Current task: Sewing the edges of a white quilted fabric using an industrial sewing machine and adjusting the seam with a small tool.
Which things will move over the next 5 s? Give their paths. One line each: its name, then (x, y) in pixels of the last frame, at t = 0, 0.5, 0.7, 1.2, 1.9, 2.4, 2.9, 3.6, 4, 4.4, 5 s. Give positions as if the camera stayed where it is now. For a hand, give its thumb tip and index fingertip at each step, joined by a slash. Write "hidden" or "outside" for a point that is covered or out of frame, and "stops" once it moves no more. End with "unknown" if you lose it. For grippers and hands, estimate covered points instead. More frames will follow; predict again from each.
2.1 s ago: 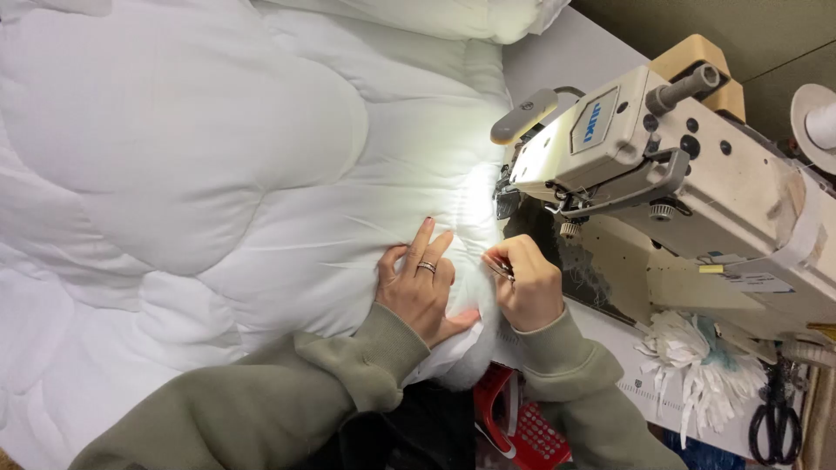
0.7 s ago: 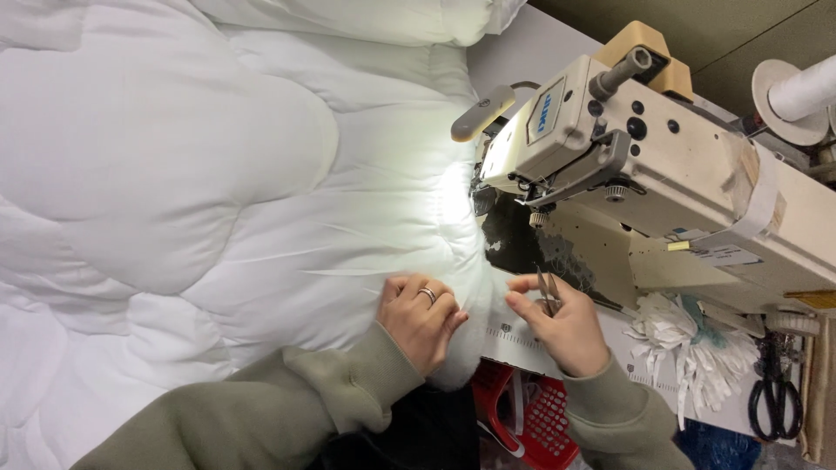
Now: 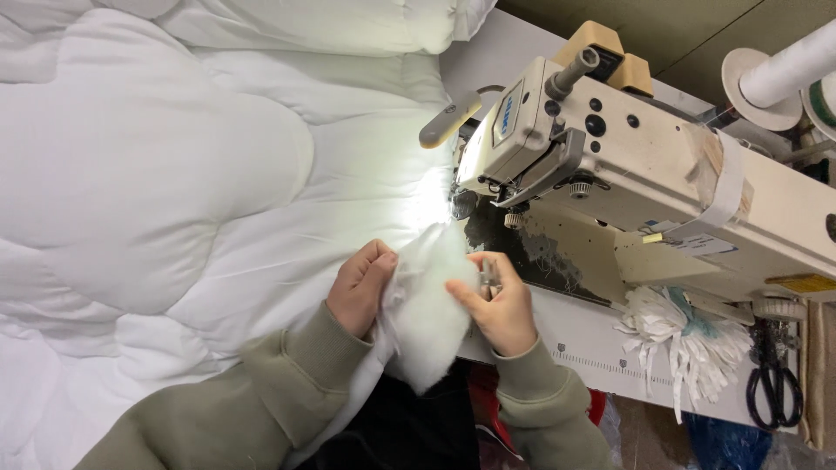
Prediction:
white quilted fabric: (222, 222) (220, 229) (217, 229) (216, 231) (227, 225) (235, 213) (235, 216) (235, 203) (234, 202) (232, 205) (225, 219)
small metal thread snips: (487, 278) (462, 282) (480, 290) (509, 278) (609, 298) (609, 298) (609, 298) (609, 298) (609, 298) (609, 298) (561, 260)
left hand: (388, 251)/(392, 275) (421, 250)/(417, 252) (420, 249)/(419, 250) (421, 249)/(420, 251) (441, 236)/(427, 242) (428, 233)/(420, 230) (427, 230)/(417, 207) (408, 227)/(407, 224) (424, 198)/(418, 202) (445, 274)/(443, 274) (431, 245)/(426, 236)
right hand: (453, 287)/(472, 263) (433, 270)/(436, 269) (455, 276)/(454, 281) (474, 276)/(468, 281) (486, 296)/(506, 268) (390, 275)/(389, 265) (437, 264)/(442, 234) (437, 256)/(440, 255) (409, 232)/(416, 238) (465, 257)/(471, 260) (565, 268)/(566, 257)

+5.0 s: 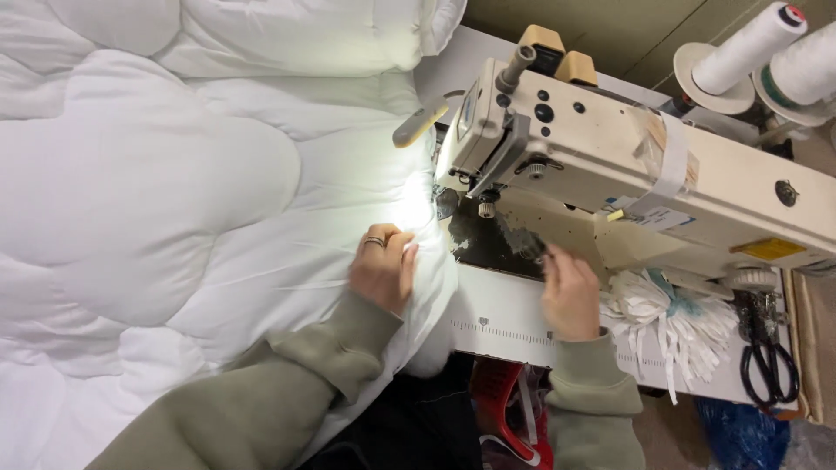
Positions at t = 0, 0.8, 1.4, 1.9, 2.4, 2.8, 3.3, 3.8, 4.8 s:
small metal thread snips: (538, 251) (400, 194) (392, 194) (391, 193) (396, 206) (404, 205) (399, 208) (404, 208) (395, 215)
left hand: (415, 245)/(410, 237) (413, 238)/(388, 236) (412, 245)/(390, 233) (413, 246)/(388, 239) (412, 245)/(385, 243) (414, 240)/(385, 244) (414, 243)/(386, 244) (418, 245)/(387, 218) (407, 249)/(382, 241)
right hand: (545, 260)/(546, 249) (408, 210)/(406, 187) (404, 207)/(401, 187) (403, 203)/(402, 195) (408, 216)/(406, 206) (407, 216)/(406, 200) (406, 219)/(403, 204) (406, 218)/(403, 201) (389, 214)/(391, 209)

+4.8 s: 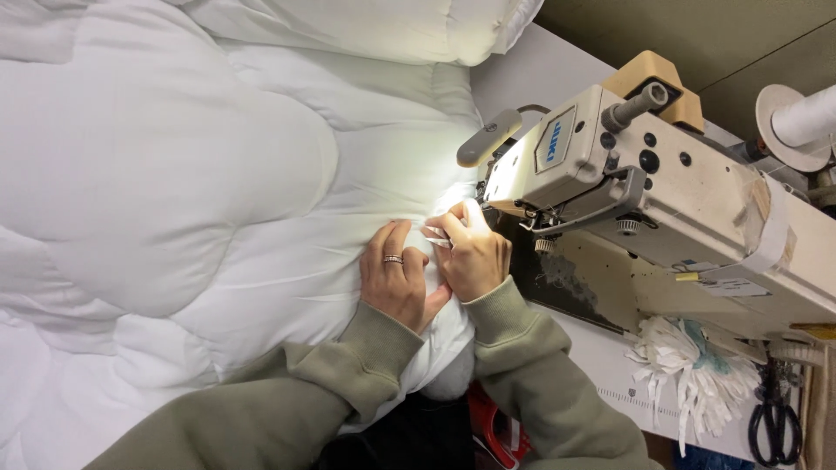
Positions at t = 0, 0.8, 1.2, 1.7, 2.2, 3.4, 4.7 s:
white quilted fabric: (240, 222) (234, 228) (235, 230) (239, 226) (237, 227) (230, 231) (258, 245)
small metal thread snips: (440, 239) (451, 256) (513, 288) (466, 280) (481, 264) (592, 313) (592, 313)
left hand: (442, 271)/(418, 262) (443, 277)/(417, 279) (452, 290)/(423, 260) (458, 290)/(427, 257) (457, 290)/(426, 250) (488, 296)/(459, 292) (441, 276)/(423, 272)
right hand: (427, 231)/(430, 225) (434, 261)/(445, 261) (476, 283)/(482, 292) (460, 275)/(465, 277) (441, 263)/(444, 273) (501, 339)/(503, 308) (437, 305)/(445, 259)

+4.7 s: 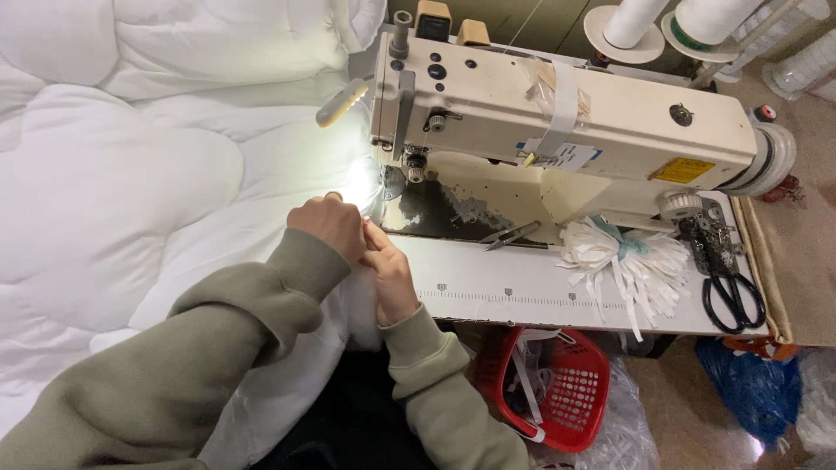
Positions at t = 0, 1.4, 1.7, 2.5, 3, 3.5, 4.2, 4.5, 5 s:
white quilted fabric: (183, 232) (190, 217) (193, 217) (206, 210) (208, 209) (206, 203) (207, 191) stops
left hand: (357, 230)/(341, 230) (364, 207)/(370, 208) (378, 213)/(378, 220) (383, 223)/(380, 233) (386, 222)/(386, 226) (387, 225)/(381, 201) (387, 199)/(374, 189) (391, 193)/(370, 177) (156, 147)/(123, 116)
right hand: (357, 252)/(358, 216) (376, 228)/(384, 222) (379, 234)/(381, 232) (382, 250)/(389, 253) (388, 250)/(393, 237) (386, 251)/(388, 243) (384, 218)/(378, 213) (389, 209)/(382, 206) (408, 240)/(406, 224)

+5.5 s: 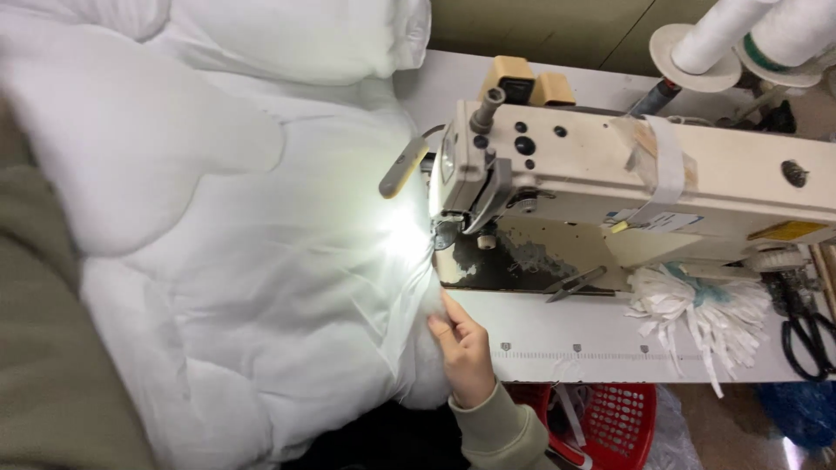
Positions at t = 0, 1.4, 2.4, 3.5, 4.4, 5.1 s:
white quilted fabric: (235, 235) (262, 342) (223, 335) (231, 295) (257, 273) (263, 274)
left hand: (29, 33)/(38, 29) (82, 197)/(33, 190) (429, 293)/(400, 297) (423, 294)/(419, 296) (446, 290)/(437, 296) (427, 309)/(427, 294)
right hand: (433, 316)/(436, 283) outside (397, 326)/(389, 303) (435, 293)/(444, 305) (434, 297)/(433, 302) (437, 311)/(436, 302)

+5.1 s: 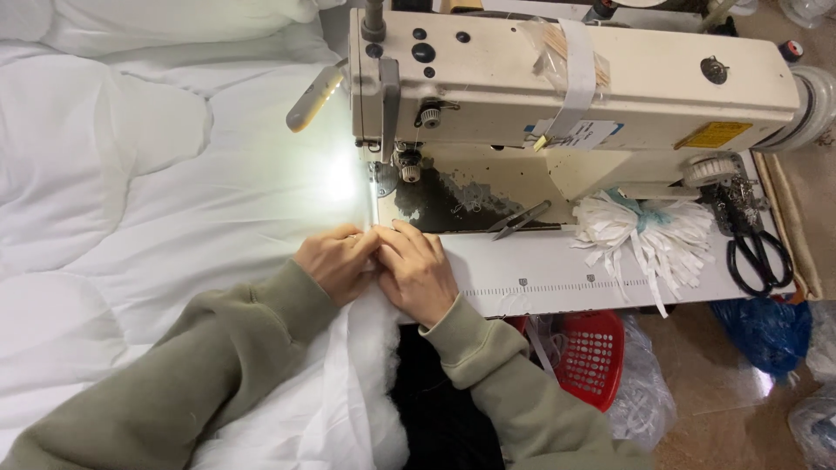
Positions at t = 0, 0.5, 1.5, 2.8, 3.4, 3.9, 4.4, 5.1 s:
white quilted fabric: (186, 238) (175, 235) (173, 237) (166, 236) (173, 231) (183, 222) (194, 214) (187, 221)
left hand: (373, 265)/(371, 250) (378, 259)/(376, 216) (375, 246)/(364, 227) (370, 225)/(370, 230) (376, 221)/(372, 228) (383, 231)/(374, 238) (391, 241)/(379, 240) (376, 226)/(380, 211)
right hand: (378, 264)/(377, 255) (377, 258)/(384, 257) (396, 223)/(392, 215) (382, 232)/(389, 239) (369, 244)/(382, 241) (384, 263)/(381, 254) (387, 262)/(381, 253) (389, 251)/(393, 245)

